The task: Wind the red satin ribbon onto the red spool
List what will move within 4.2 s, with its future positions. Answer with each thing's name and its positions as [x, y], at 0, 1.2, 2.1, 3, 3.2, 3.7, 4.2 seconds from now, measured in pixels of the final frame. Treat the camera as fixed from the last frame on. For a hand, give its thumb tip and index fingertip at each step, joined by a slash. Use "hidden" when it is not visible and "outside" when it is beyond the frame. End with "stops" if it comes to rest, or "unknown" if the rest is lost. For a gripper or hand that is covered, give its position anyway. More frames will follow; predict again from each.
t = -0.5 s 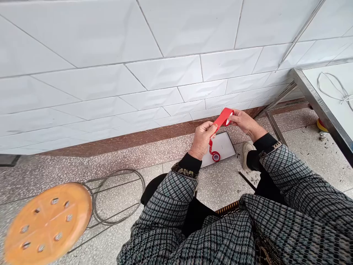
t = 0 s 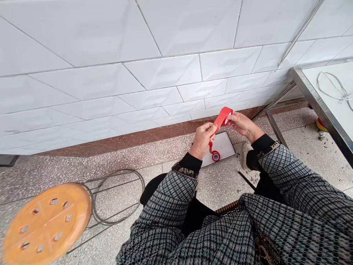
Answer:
red ribbon spool: [226, 116] [226, 120] [227, 116] [230, 110] [228, 112] [227, 112] [226, 115]
left hand: [220, 124]/[216, 131] [225, 129]/[222, 119] [220, 125]/[217, 125] [220, 125]/[220, 131] [221, 124]/[221, 133] [222, 127]/[223, 134] [214, 123]/[216, 130]
right hand: [224, 118]/[225, 117] [223, 119]/[221, 121] [225, 119]/[222, 110] [225, 113]/[226, 111] [224, 115]/[223, 114] stops

